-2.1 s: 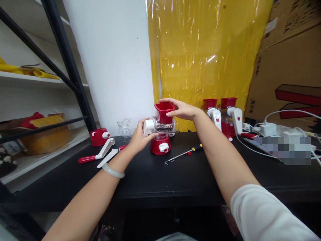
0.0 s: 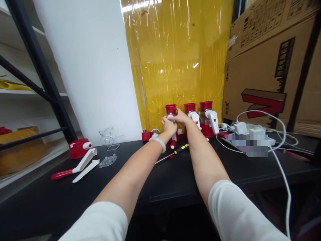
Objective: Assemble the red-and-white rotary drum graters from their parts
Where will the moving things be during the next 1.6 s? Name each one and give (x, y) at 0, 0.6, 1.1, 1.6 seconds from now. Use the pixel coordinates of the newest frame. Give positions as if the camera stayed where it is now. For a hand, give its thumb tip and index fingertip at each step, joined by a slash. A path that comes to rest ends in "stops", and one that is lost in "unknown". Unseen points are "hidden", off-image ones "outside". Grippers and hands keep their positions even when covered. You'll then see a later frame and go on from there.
left hand: (176, 123)/(169, 117) (176, 128)/(174, 121) (182, 134)/(179, 125) (182, 137)/(179, 124)
right hand: (167, 119)/(171, 110) (166, 121)/(174, 108) (172, 118)/(178, 109) (170, 118)/(178, 108)

